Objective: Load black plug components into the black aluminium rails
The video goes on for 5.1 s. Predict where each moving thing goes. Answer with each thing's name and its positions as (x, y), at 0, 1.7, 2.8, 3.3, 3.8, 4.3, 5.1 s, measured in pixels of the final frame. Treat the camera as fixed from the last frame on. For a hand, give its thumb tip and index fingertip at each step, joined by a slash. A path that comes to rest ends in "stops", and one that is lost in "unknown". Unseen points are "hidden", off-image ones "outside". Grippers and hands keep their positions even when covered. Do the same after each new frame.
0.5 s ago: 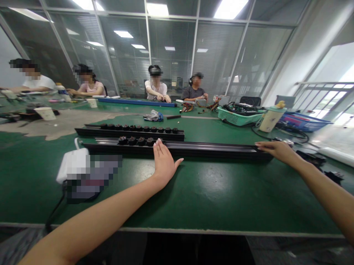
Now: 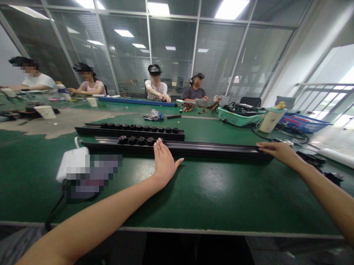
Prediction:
long black aluminium rail: (178, 149) (178, 149) (192, 150) (201, 152) (203, 151) (212, 148) (212, 148)
left hand: (182, 158)/(164, 143) (183, 156)/(166, 142) (184, 156)/(171, 140) (186, 158)/(174, 140) (184, 156)/(175, 139) (184, 151)/(178, 132) (186, 150)/(184, 135)
right hand: (261, 149)/(257, 147) (252, 139)/(250, 137) (197, 156)/(196, 144) (209, 156)/(206, 143) (180, 148)/(176, 140) (185, 149)/(179, 138) (188, 145)/(181, 137)

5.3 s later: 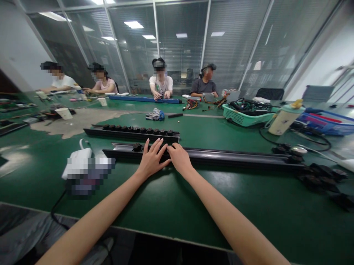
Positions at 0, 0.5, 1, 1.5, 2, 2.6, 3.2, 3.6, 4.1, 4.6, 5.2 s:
black plug component: (170, 149) (169, 149) (169, 150) (170, 150) (170, 150) (173, 150) (174, 150) (176, 150) (179, 151) (182, 152) (187, 152)
right hand: (170, 151)/(166, 149) (169, 151)/(167, 151) (171, 152)/(166, 149) (173, 151)/(167, 151) (173, 151)/(167, 151) (175, 151)/(170, 151) (175, 151)/(170, 152) (177, 151)/(172, 152) (181, 151)/(175, 152) (184, 152)/(178, 152) (188, 152)/(182, 153)

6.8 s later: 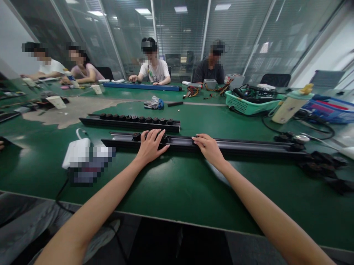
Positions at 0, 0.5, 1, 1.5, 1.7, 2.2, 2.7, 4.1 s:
black plug component: (196, 141) (196, 140) (198, 140) (199, 141) (200, 140) (201, 141) (202, 141) (206, 141)
right hand: (196, 141)/(190, 139) (197, 140)/(190, 139) (199, 140)/(193, 139) (201, 141)/(194, 139) (201, 141)/(195, 139) (202, 141)/(196, 139) (202, 141)/(196, 139) (208, 141)/(201, 140)

